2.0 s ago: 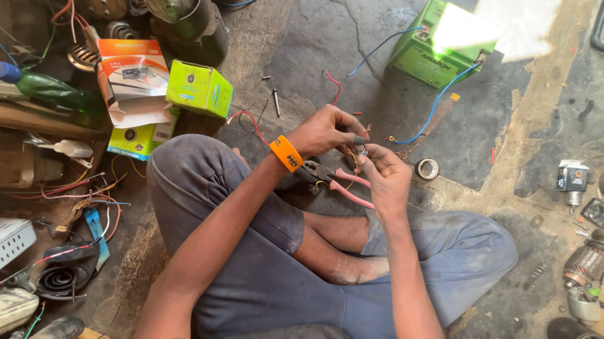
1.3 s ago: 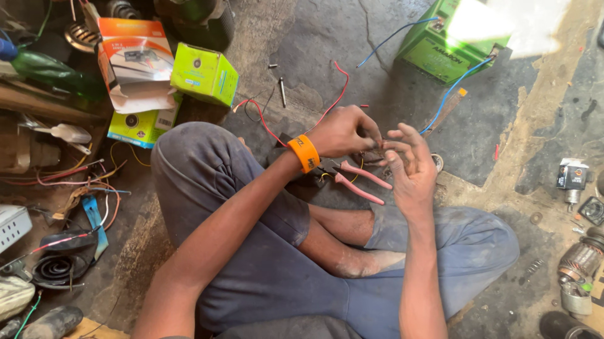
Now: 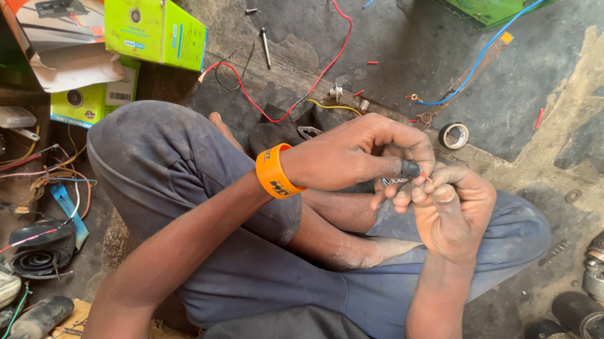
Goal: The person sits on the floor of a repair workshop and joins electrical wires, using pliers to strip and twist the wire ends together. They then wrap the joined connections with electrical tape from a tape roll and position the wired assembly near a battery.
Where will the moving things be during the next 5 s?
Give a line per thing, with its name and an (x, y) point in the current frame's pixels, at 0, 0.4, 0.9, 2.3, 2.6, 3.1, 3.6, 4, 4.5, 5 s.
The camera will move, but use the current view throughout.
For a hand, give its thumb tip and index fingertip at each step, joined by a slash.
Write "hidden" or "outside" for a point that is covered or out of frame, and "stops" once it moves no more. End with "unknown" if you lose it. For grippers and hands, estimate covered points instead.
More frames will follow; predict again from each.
pink-handled pliers: (310, 133) (310, 133) (310, 133) (385, 124) (378, 123) (383, 121) (389, 127) (390, 129) (384, 126) (379, 129)
small black connector with short leads: (404, 172) (408, 176) (382, 109) (364, 58) (362, 75) (372, 80) (376, 91) (373, 99) (365, 95) hidden
left hand: (405, 173)/(422, 184) (406, 179)/(423, 192) (385, 109)/(387, 114) (363, 56)/(366, 67) (365, 73)/(363, 77) (365, 86)/(363, 87) (367, 98)/(374, 91) (366, 96)/(372, 100) (367, 95)/(364, 94) (363, 104)/(364, 95)
right hand: (446, 190)/(426, 194) (450, 196)/(431, 200) (404, 170)/(405, 156) (389, 149)/(388, 118) (380, 147)/(381, 118) (374, 142)/(373, 129) (376, 147)/(381, 123) (377, 150)/(392, 116) (372, 149)/(381, 121) (369, 151)/(366, 138)

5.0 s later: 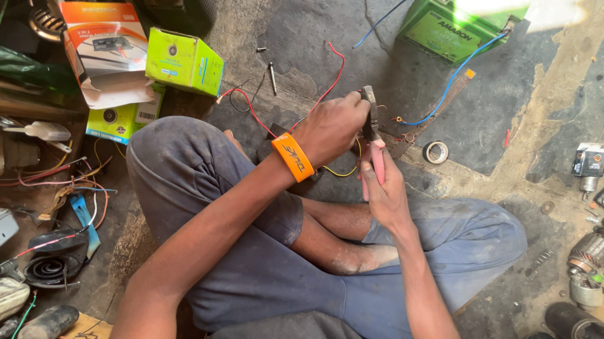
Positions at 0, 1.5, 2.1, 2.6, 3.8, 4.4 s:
pink-handled pliers: (372, 137) (388, 138) (383, 140) (381, 137) (384, 155) (388, 147)
small black connector with short leads: hidden (373, 121) (369, 115) (366, 111) (366, 129) (371, 126)
left hand: (358, 120)/(359, 112) (374, 120)/(372, 133) (367, 117)/(368, 111) (364, 110)/(368, 118) (358, 132)/(360, 128) (368, 125)/(373, 119)
right hand: (364, 160)/(362, 150) (382, 170)/(378, 147) (377, 165)/(373, 152) (373, 161)/(371, 144) (386, 178)/(376, 160) (386, 175)/(378, 158)

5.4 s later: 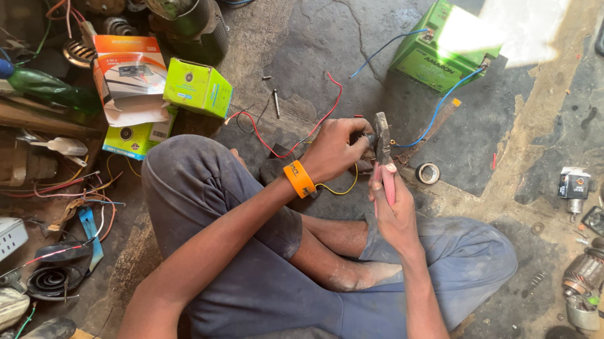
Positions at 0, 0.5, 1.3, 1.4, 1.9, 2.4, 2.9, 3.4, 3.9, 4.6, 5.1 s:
pink-handled pliers: (383, 160) (379, 162) (381, 163) (380, 164) (383, 176) (393, 179) (344, 197) (368, 207) (368, 207) (368, 207) (343, 182)
small black connector with short leads: (368, 139) (367, 141) (366, 143) (365, 145) (364, 153) (366, 168) (375, 166) (373, 179) (382, 184) (393, 184) (371, 133)
left hand: (366, 138)/(370, 137) (363, 149)/(365, 139) (368, 140)/(369, 141) (366, 146)/(365, 140) (359, 155)/(365, 152) (369, 174)/(362, 179) (376, 166)/(375, 162) (371, 183)/(374, 177) (374, 187)/(373, 180) (390, 189)/(385, 179) (375, 132)/(382, 145)
right hand: (376, 180)/(370, 171) (372, 183)/(367, 180) (375, 182)/(370, 174) (373, 184)/(369, 177) (383, 196)/(376, 181) (395, 196)/(387, 188) (345, 201)/(343, 179) (405, 193)/(421, 156) (408, 185)/(409, 181) (419, 190)/(415, 191) (340, 197)/(353, 169)

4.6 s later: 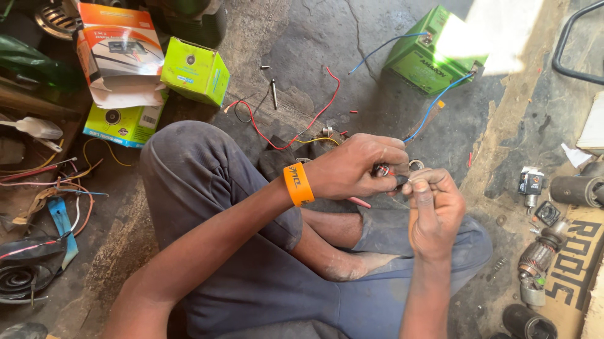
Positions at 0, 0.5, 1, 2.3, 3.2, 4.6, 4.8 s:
pink-handled pliers: (357, 201) (336, 176) (358, 164) (374, 163) (366, 161) (337, 185) (337, 185)
small black connector with short leads: (396, 177) (369, 129) (362, 120) (351, 131) (357, 133) (363, 136) (366, 147)
left hand: (395, 182)/(390, 172) (373, 128)/(378, 141) (364, 121)/(364, 125) (360, 135)/(357, 130) (360, 135)/(353, 132) (366, 136)/(369, 155) (364, 149)/(359, 166)
right hand: (419, 184)/(415, 184) (333, 190)/(346, 163) (360, 174)/(357, 169) (368, 175)/(365, 163) (361, 172)/(357, 168) (384, 160)/(387, 139) (372, 166)/(376, 145)

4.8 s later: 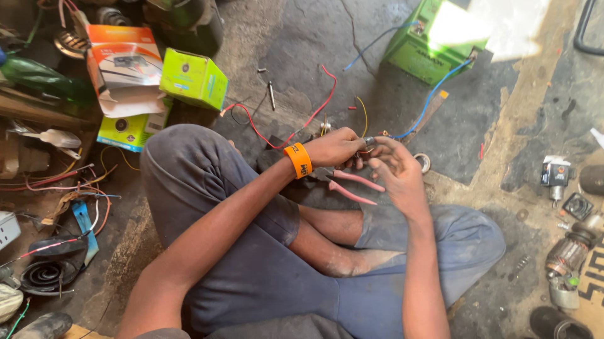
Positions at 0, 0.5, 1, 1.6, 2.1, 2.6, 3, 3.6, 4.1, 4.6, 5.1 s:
small black connector with short leads: (367, 143) (369, 156) (369, 148) (375, 106) (376, 108) (327, 59) (275, 8) outside outside (368, 110) (354, 136)
long red wire: (298, 131) (298, 131) (298, 131) (298, 131) (298, 131) (325, 132) (313, 125) (301, 138) (305, 127) (343, 153) (346, 162)
left hand: (366, 145)/(362, 163) (369, 155)/(364, 167) (369, 146)/(370, 143) (375, 106)/(382, 119) (375, 106)/(386, 104) (250, 6)/(260, 5) (273, 8)/(267, 17) outside outside (369, 111)/(369, 107) (357, 134)/(357, 142)
right hand: (373, 162)/(377, 141) (381, 158)/(378, 157) (390, 156)/(384, 157) (350, 101)/(351, 84) (335, 72)/(338, 59) (384, 107)/(385, 98) (338, 102)/(339, 92) (279, 87)/(275, 77) (287, 81)/(276, 70) (365, 163)/(369, 142) (372, 169)/(366, 164)

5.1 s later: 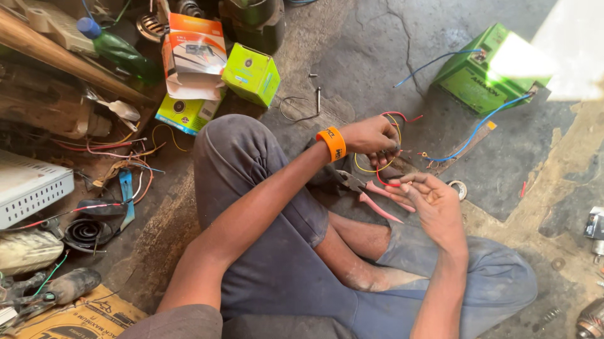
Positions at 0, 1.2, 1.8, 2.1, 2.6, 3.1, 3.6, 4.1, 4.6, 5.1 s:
small black connector with short leads: (393, 151) (402, 169) (404, 172) (405, 169) (408, 170) (402, 170) (399, 173) (404, 160) (402, 168) (413, 172)
long red wire: (380, 175) (364, 130) (364, 131) (366, 125) (369, 124) (368, 122) (365, 121) (378, 100) (372, 114) (403, 112)
left hand: (396, 150)/(394, 157) (406, 176)/(409, 174) (409, 178)/(410, 178) (411, 177)/(414, 174) (406, 173)/(408, 173) (400, 170)/(408, 173) (401, 171)/(400, 169) (407, 167)/(409, 161) (402, 172)/(401, 169) (410, 175)/(409, 169)
right hand: (407, 186)/(402, 180) (420, 184)/(422, 174) (425, 177)/(425, 171) (426, 176)/(431, 169) (419, 177)/(424, 165) (413, 179)/(414, 168) (411, 177)/(407, 175) (422, 180)/(419, 170) (412, 181)/(414, 170) (417, 179)/(413, 179)

